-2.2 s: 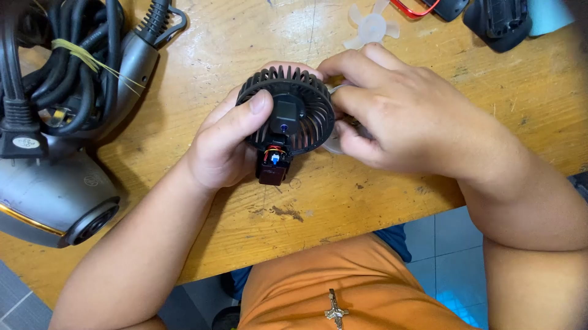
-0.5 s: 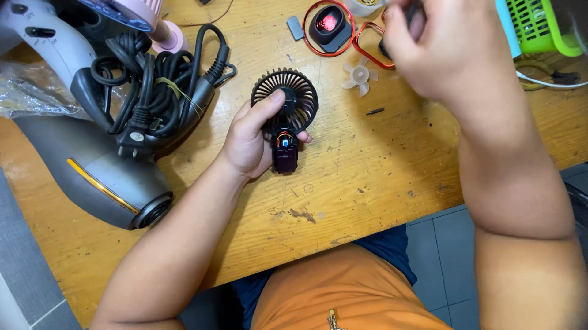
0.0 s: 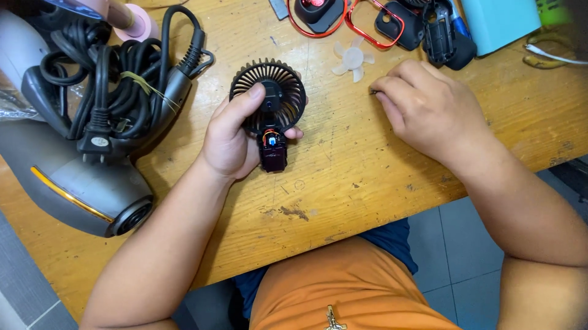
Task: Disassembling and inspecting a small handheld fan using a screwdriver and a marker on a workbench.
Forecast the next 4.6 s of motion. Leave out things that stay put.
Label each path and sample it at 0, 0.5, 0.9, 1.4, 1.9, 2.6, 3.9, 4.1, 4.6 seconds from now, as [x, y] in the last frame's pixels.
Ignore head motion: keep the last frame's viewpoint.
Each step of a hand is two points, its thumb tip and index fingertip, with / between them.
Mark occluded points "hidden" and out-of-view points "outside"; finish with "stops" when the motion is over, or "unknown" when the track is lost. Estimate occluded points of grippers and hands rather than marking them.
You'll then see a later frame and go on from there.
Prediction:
black handheld fan body: [268, 108] [269, 119] [293, 155] [281, 145] [280, 140] [282, 143] [271, 142] [264, 136] [275, 111]
grey precision screwdriver: hidden [382, 122] [347, 109] [329, 92] [326, 93] [327, 97] [313, 92] [300, 88] [385, 126]
small dark screwdriver bit: [374, 92] [361, 45] [351, 43] [356, 40] [356, 36] [355, 42] [320, 45] [299, 44] [291, 103]
left hand: [262, 89]/[286, 85] [256, 95]/[303, 95] [293, 144]/[329, 135] [276, 134]/[315, 120] [277, 128]/[313, 118] [279, 132]/[313, 119] [261, 133]/[304, 113] [254, 124]/[297, 105] [234, 92]/[285, 61]
right hand: [380, 92]/[379, 89] [361, 58]/[343, 44] [343, 55]/[343, 42] [352, 48]/[349, 37] [351, 44]/[347, 35] [348, 50]/[343, 52] outside [319, 87]/[294, 63] [337, 131]/[346, 107]

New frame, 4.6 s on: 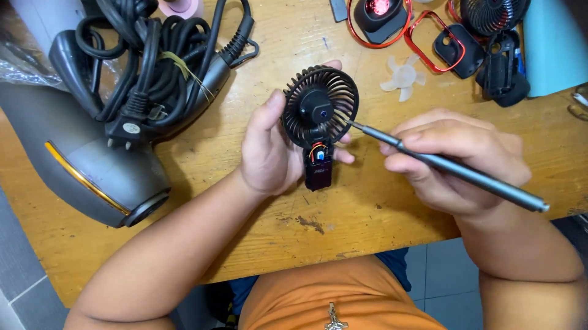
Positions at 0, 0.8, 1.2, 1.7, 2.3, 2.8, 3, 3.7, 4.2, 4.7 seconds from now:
black handheld fan body: [319, 121] [321, 123] [327, 126] [331, 134] [323, 127] [318, 128] [320, 137] stops
grey precision screwdriver: [450, 167] [418, 150] [425, 144] [428, 146] [420, 124] [414, 106] [417, 124] [416, 127] stops
small dark screwdriver bit: [353, 124] [342, 114] [342, 117] hidden hidden hidden hidden hidden hidden hidden
left hand: [283, 95]/[337, 69] [281, 86]/[343, 102] [297, 96]/[348, 102] [314, 111]/[340, 80] [305, 96]/[328, 72] [304, 82]/[330, 77] [310, 82]/[339, 95] [307, 74]/[345, 127] [310, 78]/[345, 113] [313, 79]/[343, 111]
right hand: [393, 160]/[407, 136] [378, 147]/[388, 127] [372, 145]/[396, 122] [374, 145]/[393, 124] [417, 140]/[413, 102] [444, 85]/[446, 120] [455, 102]/[462, 133] [441, 129]/[454, 112] [415, 132]/[429, 124] [413, 144]/[427, 107]

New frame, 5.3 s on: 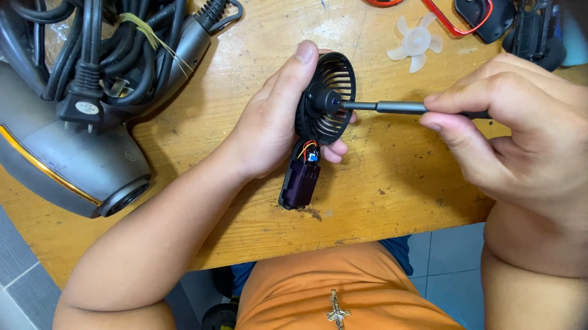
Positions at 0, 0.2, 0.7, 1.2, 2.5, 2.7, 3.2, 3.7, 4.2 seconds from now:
black handheld fan body: [320, 117] [320, 117] [321, 118] [320, 118] [322, 116] [325, 107] [308, 103] [320, 108] [301, 86]
grey precision screwdriver: [430, 109] [424, 109] [426, 110] [429, 110] [431, 111] [421, 129] [379, 88] [406, 117] [368, 83]
left hand: [309, 46]/[346, 85] [307, 44]/[349, 96] [310, 48]/[340, 76] [310, 47]/[347, 85] [308, 50]/[350, 57] [294, 44]/[345, 32] [332, 78]/[344, 69] [326, 62]/[343, 59] [280, 42]/[336, 53]
right hand: [421, 108]/[435, 101] [424, 111]/[433, 110] [421, 113]/[433, 96] [419, 110]/[430, 98] [445, 134]/[466, 98] [436, 156]/[428, 133] [362, 122]/[339, 111] [374, 156]/[376, 139] [323, 106]/[317, 59]

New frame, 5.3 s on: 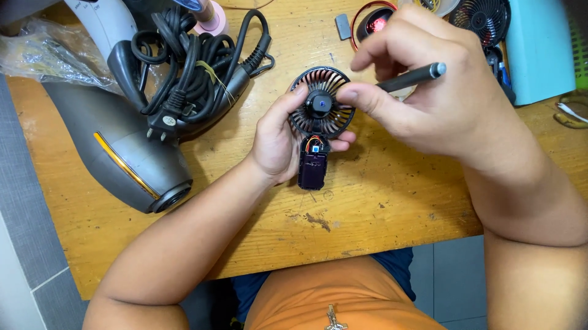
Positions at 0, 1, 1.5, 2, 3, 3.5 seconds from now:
grey precision screwdriver: [391, 84] [389, 81] [386, 81] [372, 101] [382, 95] [381, 91]
right hand: [339, 93]/[362, 63] [347, 82]/[375, 80] [343, 84]/[373, 78] [335, 116]/[363, 97] [350, 107]/[351, 90] [345, 100]/[353, 88]

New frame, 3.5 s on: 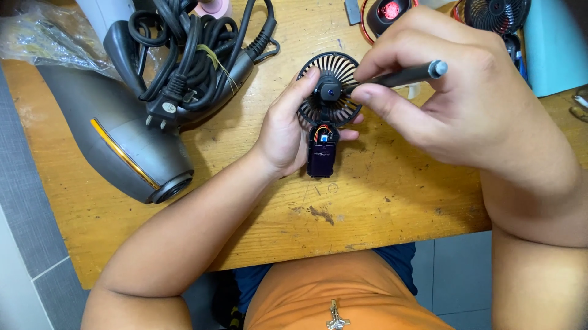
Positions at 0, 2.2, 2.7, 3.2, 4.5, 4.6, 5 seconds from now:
grey precision screwdriver: [396, 79] hidden outside hidden [364, 94] [365, 87] [372, 98]
left hand: [314, 69]/[348, 80] [317, 77]/[354, 88] [319, 76]/[356, 87] [300, 70]/[346, 71] [299, 62]/[344, 66] [301, 62]/[346, 63] [311, 59]/[359, 87]
right hand: [356, 88]/[365, 75] outside [394, 10]/outside unknown

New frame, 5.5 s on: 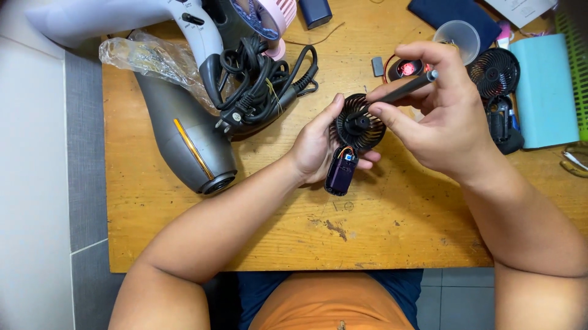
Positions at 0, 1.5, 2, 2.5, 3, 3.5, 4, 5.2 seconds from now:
grey precision screwdriver: [397, 94] [400, 98] [414, 132] [411, 133] [411, 136] [408, 137] [402, 137] [390, 138]
left hand: [341, 96]/[377, 111] [358, 126]/[367, 112] [373, 140]/[370, 104] stops
right hand: [375, 107]/[397, 58] [397, 90]/[429, 81] [426, 136]/[426, 123] [413, 137]/[418, 123] [398, 146]/[431, 134] [400, 143]/[437, 142] [397, 144]/[428, 143] [400, 139]/[423, 150]

